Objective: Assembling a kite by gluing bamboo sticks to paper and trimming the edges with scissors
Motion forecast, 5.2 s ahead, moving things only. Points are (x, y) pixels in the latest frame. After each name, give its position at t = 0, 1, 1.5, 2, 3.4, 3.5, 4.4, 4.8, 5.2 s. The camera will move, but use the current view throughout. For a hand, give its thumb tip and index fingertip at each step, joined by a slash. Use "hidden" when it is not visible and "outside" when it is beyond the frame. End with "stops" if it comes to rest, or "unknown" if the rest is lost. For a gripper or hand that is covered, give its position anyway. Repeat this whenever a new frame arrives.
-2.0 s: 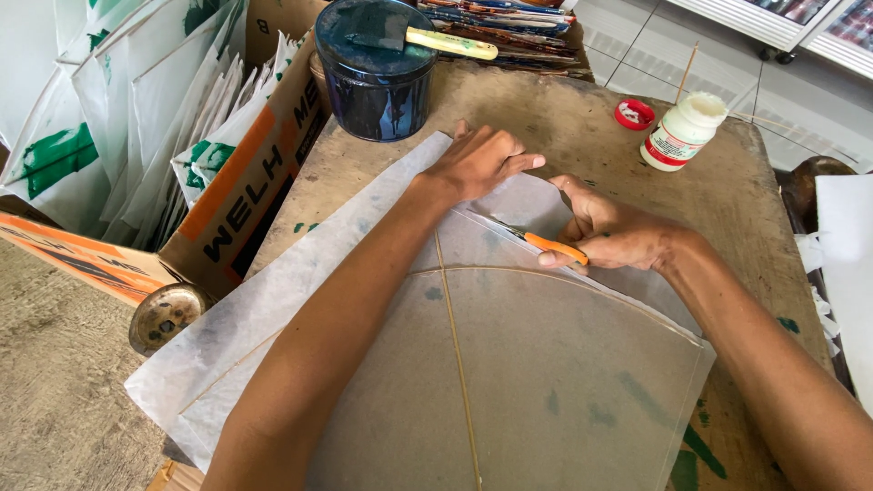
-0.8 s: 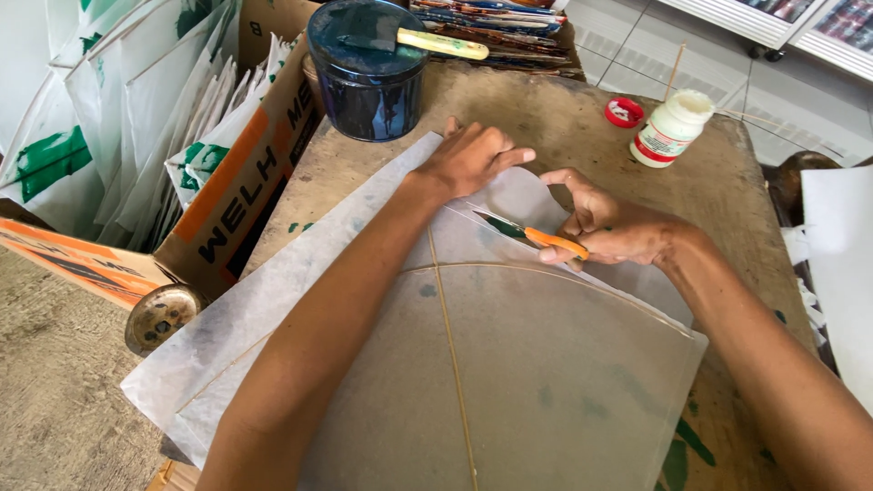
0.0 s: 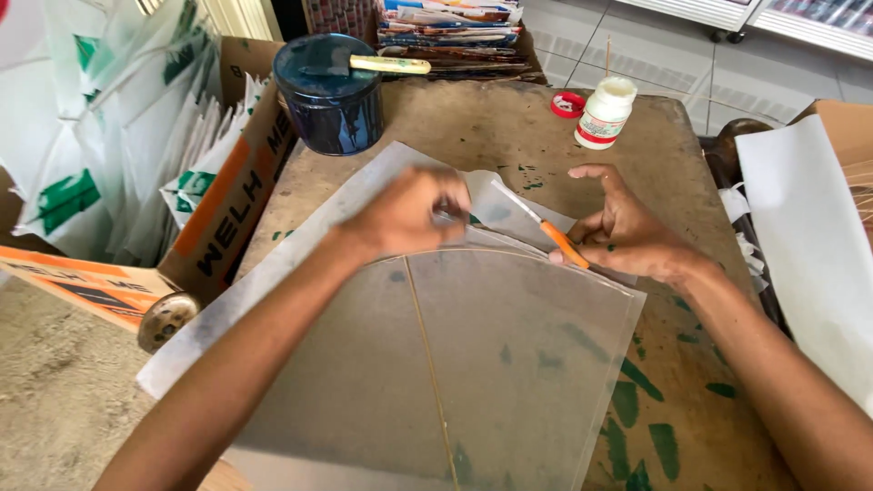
orange-handled scissors: (548, 229) (535, 245) (572, 252) (554, 223) (541, 235) (541, 234) (538, 237) (536, 240) (540, 262)
translucent paper kite with bamboo frame: (428, 348) (437, 363) (473, 374) (475, 362) (468, 340) stops
left hand: (472, 227)/(465, 218) (476, 261)/(481, 263) (508, 274)/(508, 275) (491, 199)/(491, 202) (521, 172)/(522, 175) (511, 170)/(515, 170) (491, 178)/(494, 183) (500, 180)/(503, 180) (502, 184)/(494, 188)
right hand: (555, 264)/(568, 177) (561, 273)/(561, 190) (596, 282)/(605, 201) (543, 258)/(577, 194) (540, 265)/(551, 206) (540, 265)/(551, 205) (539, 271)/(548, 209) (538, 272)/(545, 211) (549, 289)/(546, 235)

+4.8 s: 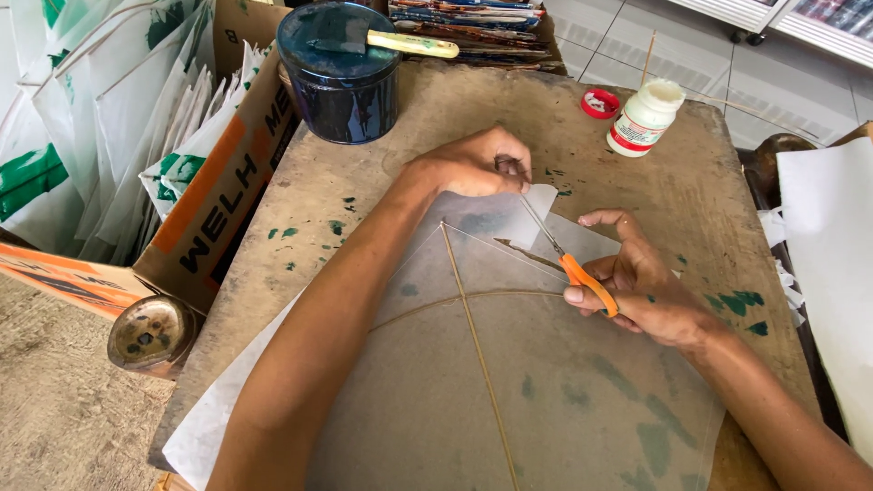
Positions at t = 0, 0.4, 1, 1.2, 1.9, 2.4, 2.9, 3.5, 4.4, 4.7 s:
orange-handled scissors: (566, 261) (567, 285) (547, 260) (541, 255) (532, 250) (529, 248) (528, 246) (525, 242) (541, 246) (539, 243)
left hand: (528, 188)/(530, 187) (529, 192)/(519, 196) (532, 193)/(519, 197) (532, 190)/(520, 194) (536, 173)/(505, 178) (537, 175)/(503, 177) (538, 174)/(504, 178) (538, 174)/(504, 178) (543, 174)/(490, 163) (541, 172)/(490, 167)
right hand: (567, 299)/(577, 227) (577, 317)/(576, 254) (556, 287)/(558, 236) (548, 283)/(546, 231) (536, 277)/(544, 216) (533, 274)/(539, 212) (535, 274)/(541, 211) (518, 266)/(521, 213) (551, 270)/(522, 233) (553, 266)/(531, 225)

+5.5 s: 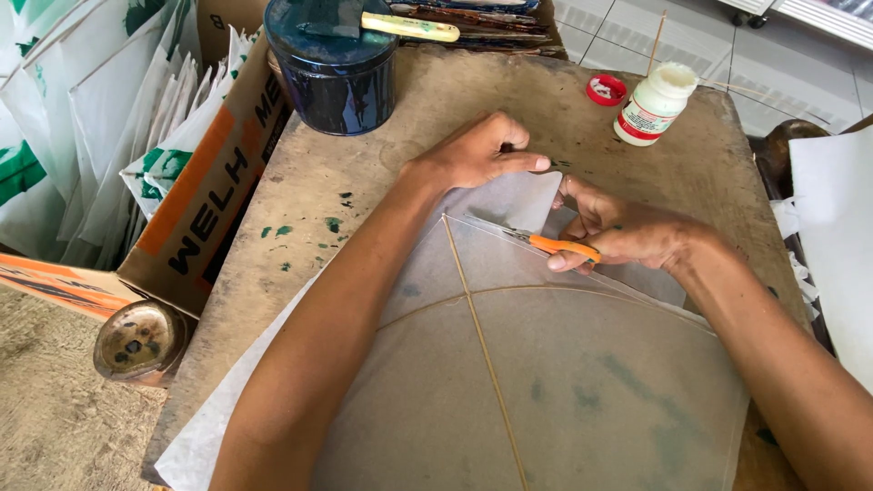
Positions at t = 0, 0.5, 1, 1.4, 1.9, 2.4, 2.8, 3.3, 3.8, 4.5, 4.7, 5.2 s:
orange-handled scissors: (539, 241) (539, 241) (538, 241) (537, 241) (533, 240) (533, 238) (527, 234) (524, 234) (521, 234) (518, 234) stops
right hand: (550, 269)/(545, 204) (551, 267)/(549, 204) (544, 269)/(543, 204) (547, 270)/(544, 205) (541, 269)/(542, 205) (541, 266)/(544, 206) (532, 263)/(537, 198) (526, 261)/(529, 196) (530, 261)/(536, 203) (513, 263)/(518, 199) stops

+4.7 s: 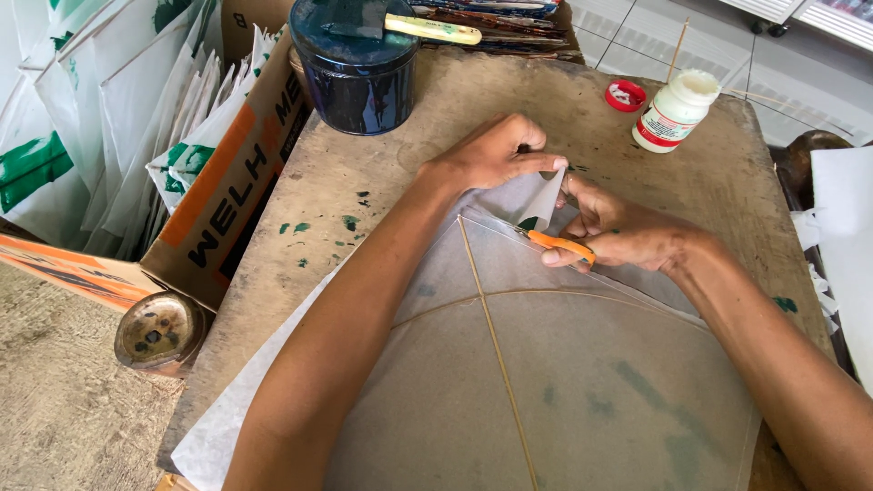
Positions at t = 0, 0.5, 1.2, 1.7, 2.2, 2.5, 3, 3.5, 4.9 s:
orange-handled scissors: (535, 236) (532, 235) (533, 237) (534, 237) (530, 235) (528, 236) (526, 234) (522, 232) (517, 230)

